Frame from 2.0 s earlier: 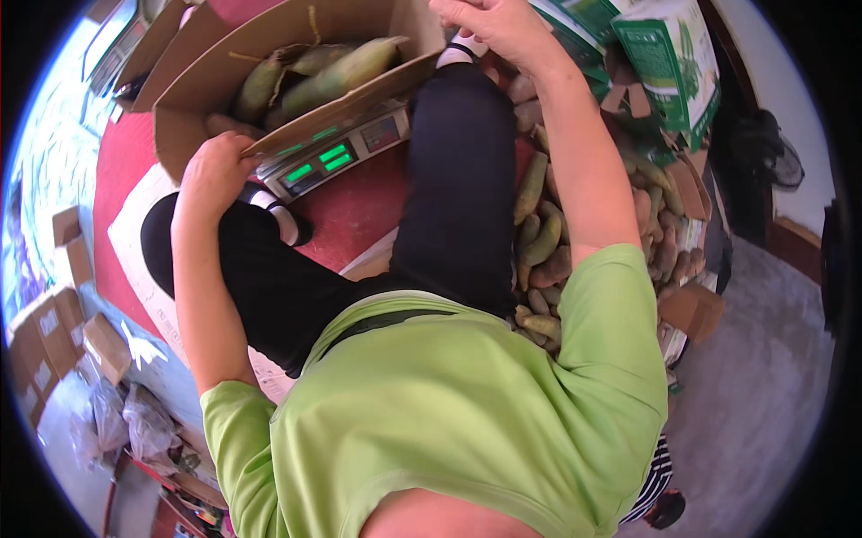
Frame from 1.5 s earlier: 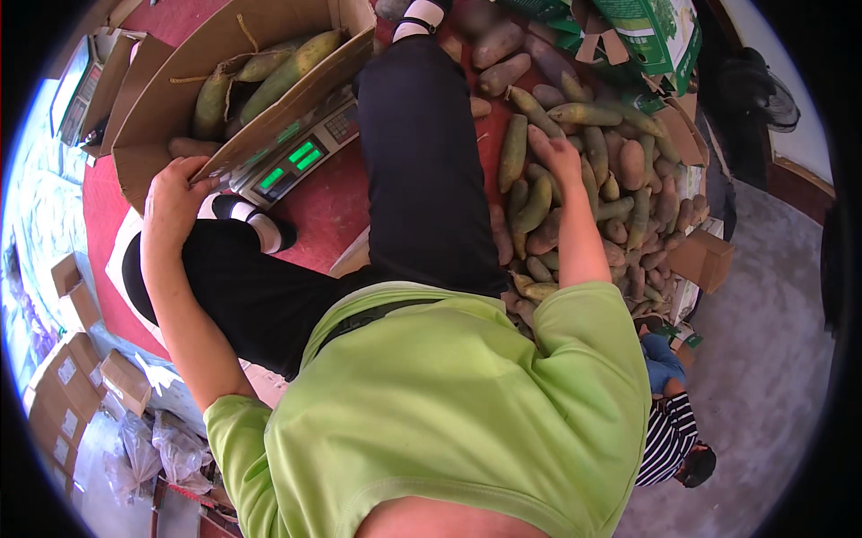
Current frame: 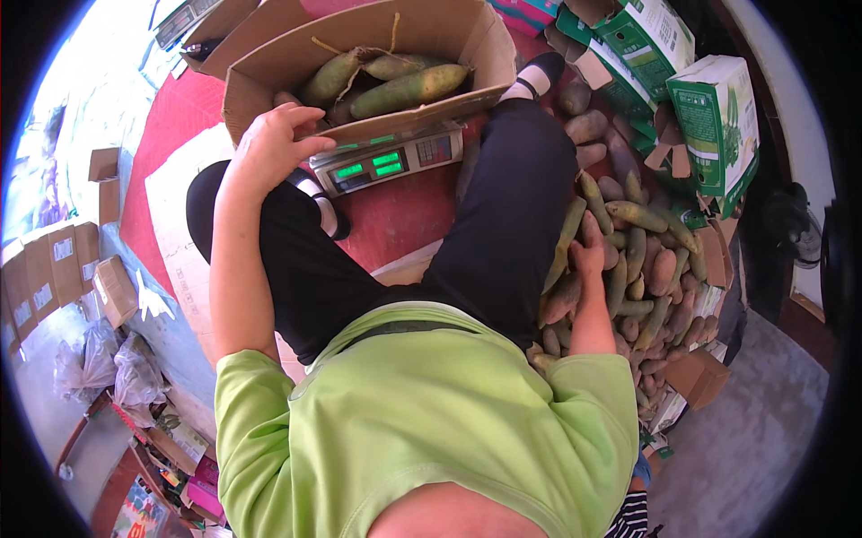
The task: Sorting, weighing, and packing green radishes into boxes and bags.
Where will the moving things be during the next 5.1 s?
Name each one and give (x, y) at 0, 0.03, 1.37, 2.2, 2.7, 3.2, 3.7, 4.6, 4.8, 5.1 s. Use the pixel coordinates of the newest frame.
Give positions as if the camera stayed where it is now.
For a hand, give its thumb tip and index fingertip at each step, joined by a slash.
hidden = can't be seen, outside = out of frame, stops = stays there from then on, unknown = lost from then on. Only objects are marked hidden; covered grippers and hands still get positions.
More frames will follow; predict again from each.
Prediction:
open cardboard box with flaps tucked in: (366, 78) (367, 77) (323, 66) (210, 315) (258, 351) (267, 352) stops
green and white gift box with open flaps: (714, 128) (714, 128) (714, 128) (714, 128) (714, 128) (714, 128) (718, 127) (738, 121) (751, 138) (720, 82)
left hand: (325, 141)/(317, 115) (326, 137)/(318, 111) (219, 132)/(220, 142) (199, 364)/(199, 363) (193, 336)/(192, 336) (161, 281)/(159, 280) (238, 114)/(241, 106) (320, 116)/(318, 113) (323, 116)/(321, 113) (304, 118)/(304, 112)
right hand: (573, 240)/(588, 229) (576, 231)/(589, 220) (465, 11)/(474, 18) (249, 263)/(249, 249) (226, 273)/(232, 264) (629, 61)/(622, 62) (686, 169)/(688, 168) (757, 155)/(756, 163) (788, 173)/(789, 178) (801, 154)/(802, 146)

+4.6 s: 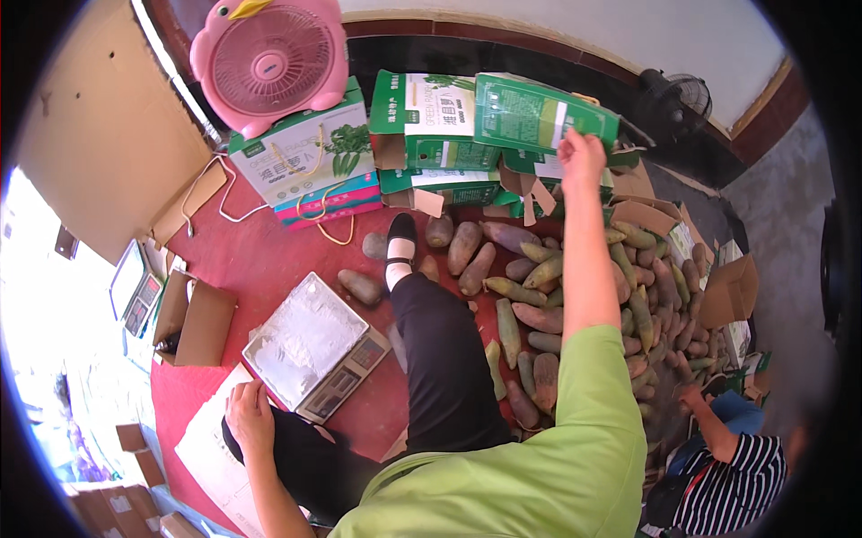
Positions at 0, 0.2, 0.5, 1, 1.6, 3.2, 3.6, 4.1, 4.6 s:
green and white gift box with open flaps: (545, 118) (555, 125) (468, 144) (231, 323) (262, 331) (280, 323) (264, 334) (251, 327) (268, 323)
short green radish: (496, 369) hidden hidden hidden hidden (497, 360) (459, 259) (250, 324) (281, 343)
left hand: (261, 387)/(260, 385) (262, 388)/(261, 385) (251, 395)/(250, 391) (188, 386)/(142, 359) (243, 391)/(241, 381) (241, 404)/(241, 376) (248, 402)/(247, 376) (251, 402)/(248, 377) (249, 413)/(246, 384)
right hand: (573, 129)/(580, 135) (591, 115)/(597, 115) (539, 121)/(537, 108) (308, 283)/(300, 272) (350, 273)/(346, 258) (486, 372)/(504, 359) (464, 280)/(468, 250) (286, 330)/(267, 303) (277, 287)/(273, 283)

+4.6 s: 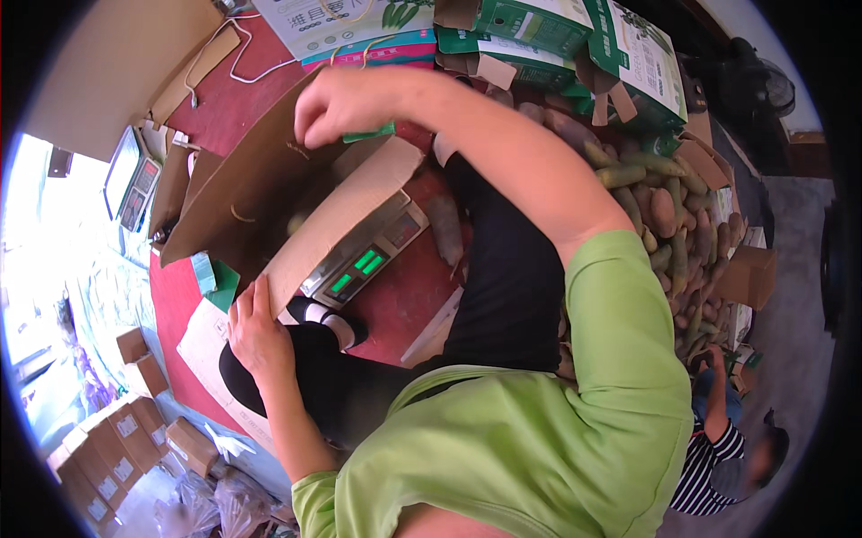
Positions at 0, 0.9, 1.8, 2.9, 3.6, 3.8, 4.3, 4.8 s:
green and white gift box with open flaps: (296, 195) (308, 201) (285, 200) (314, 196) (298, 195) (298, 196) (295, 206) (285, 206)
thick reddish-brown radish: (587, 293) (587, 293) (587, 293) (587, 293) (585, 292) (578, 266) (420, 129) (263, 250)
left hand: (264, 314)/(260, 276) (264, 311)/(256, 283) (263, 306)/(261, 275) (246, 313)/(249, 277) (252, 307)/(255, 273) (256, 307)/(254, 275) (257, 314)/(261, 291) (251, 324)/(254, 296)
right hand: (313, 145)/(305, 141) (394, 157)/(405, 144) (410, 68)/(368, 22) (533, 123)/(525, 103) (574, 291)/(602, 282) (568, 270)/(593, 253) (442, 105)/(440, 32) (291, 247)/(272, 223)

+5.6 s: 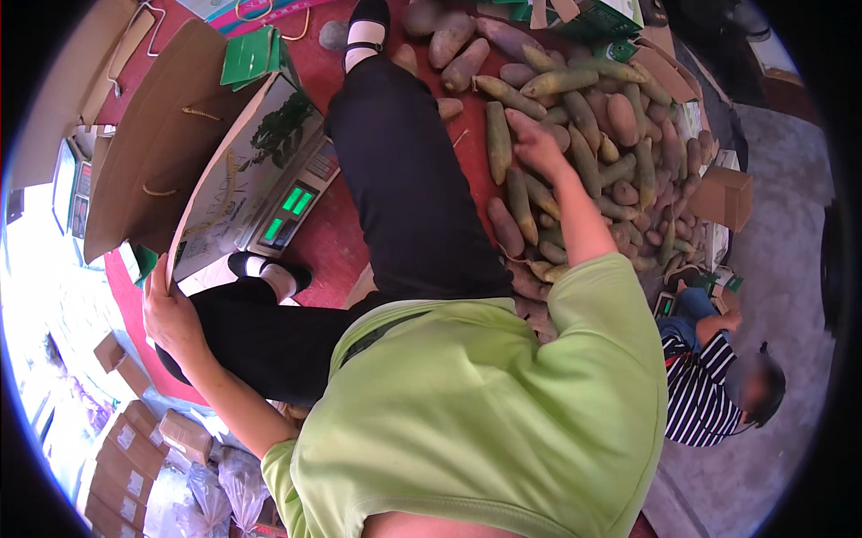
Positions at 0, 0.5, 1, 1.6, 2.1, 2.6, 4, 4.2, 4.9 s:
green and white gift box with open flaps: (202, 155) (200, 157) (191, 164) (181, 165) (189, 171) (197, 168) (187, 165) (184, 168) (189, 162)
slender purplish-red radish: (505, 227) (502, 225) (514, 228) (451, 28) (211, 169) stops
dark green radish: (520, 204) (520, 204) (520, 204) (520, 204) (520, 204) (520, 204) (522, 155) (499, 81) (227, 111)
right hand: (511, 147)/(512, 135) (492, 207)/(488, 191) (505, 225)/(500, 214) (483, 45)/(497, 9) (229, 50)/(228, 29) (496, 172)/(499, 159) (510, 156)/(520, 137) (491, 88)/(508, 65) (265, 23)/(268, 9)

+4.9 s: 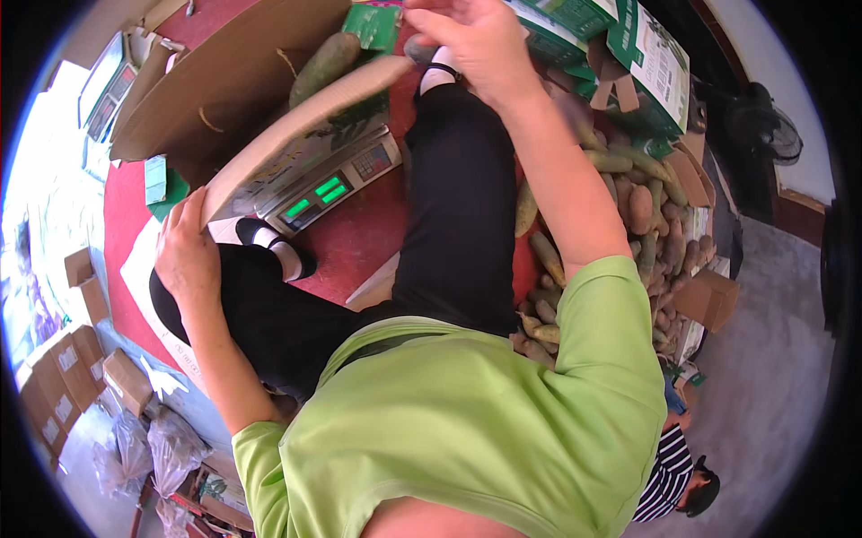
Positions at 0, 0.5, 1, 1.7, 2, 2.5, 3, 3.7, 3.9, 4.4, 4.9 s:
green and white gift box with open flaps: (263, 108) (271, 114) (267, 109) (261, 114) (253, 119) (247, 128) (240, 137) (244, 137) (251, 128) (265, 123) (277, 117)
dark green radish: (323, 70) (323, 70) (323, 70) (323, 70) (323, 70) (323, 70) (323, 86) (279, 68) (291, 108) (278, 125) (278, 125)
long straight green radish: (525, 207) (525, 207) (525, 156) (517, 66) (344, 17) (215, 141) (232, 153) (232, 153) hidden hidden hidden
left hand: (195, 223)/(199, 190) (194, 231)/(200, 193) (193, 236)/(199, 195) (201, 224)/(205, 190) (207, 218)/(207, 191) (209, 215)/(209, 189) (208, 219)/(210, 199) (207, 216)/(210, 199) (209, 216)/(211, 188) (206, 209)/(196, 190) (207, 204)/(195, 180)
right hand: (417, 17)/(421, 4) (538, 190)/(543, 176) (513, 211)/(529, 205) (532, 94)/(542, 69) (416, 23)/outside (249, 112)/(228, 91) (330, 62)/(331, 57) (304, 14)/(287, 1) (328, 62)/(314, 39) (539, 115)/(539, 107) (543, 194)/(545, 186)

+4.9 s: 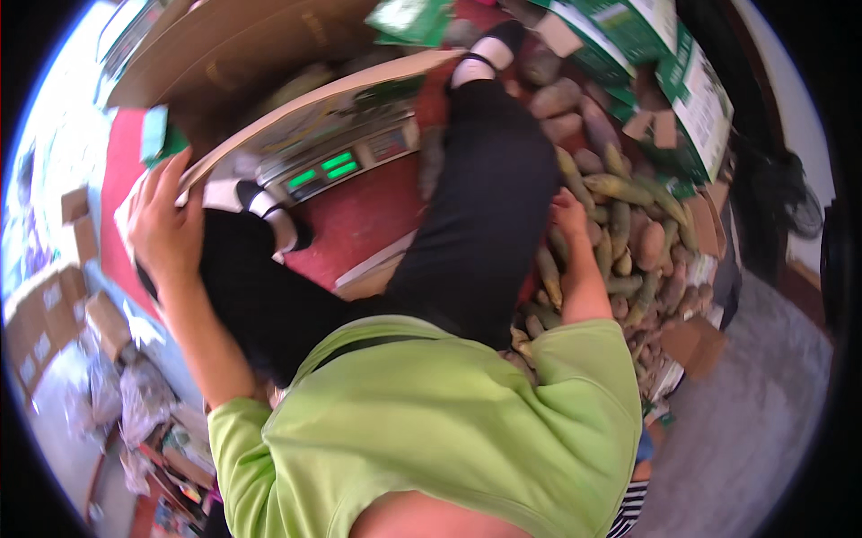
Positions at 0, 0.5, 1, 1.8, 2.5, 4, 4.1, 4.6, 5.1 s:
green and white gift box with open flaps: (283, 87) (276, 80) (270, 83) (276, 79) (250, 84) (271, 83) (275, 80) (255, 78) (143, 153)
smooth pink radish: (566, 213) (563, 207) (569, 220) (587, 202) (254, 19) (243, 121) stops
left hand: (194, 176)/(185, 148) (173, 186)/(169, 162) (170, 190)/(166, 169) (193, 184)/(188, 161) (197, 184)/(193, 169) (138, 157)/(144, 158) (145, 147)/(159, 149) (137, 149)/(160, 148) (79, 243)/(98, 226)
right hand: (550, 204)/(554, 196) (564, 226)/(580, 204) (551, 203)/(553, 193) (595, 201)/(612, 193) (278, 2)/outside (455, 9)/(442, 12) (461, 13)/(446, 12) (446, 3)/outside outside

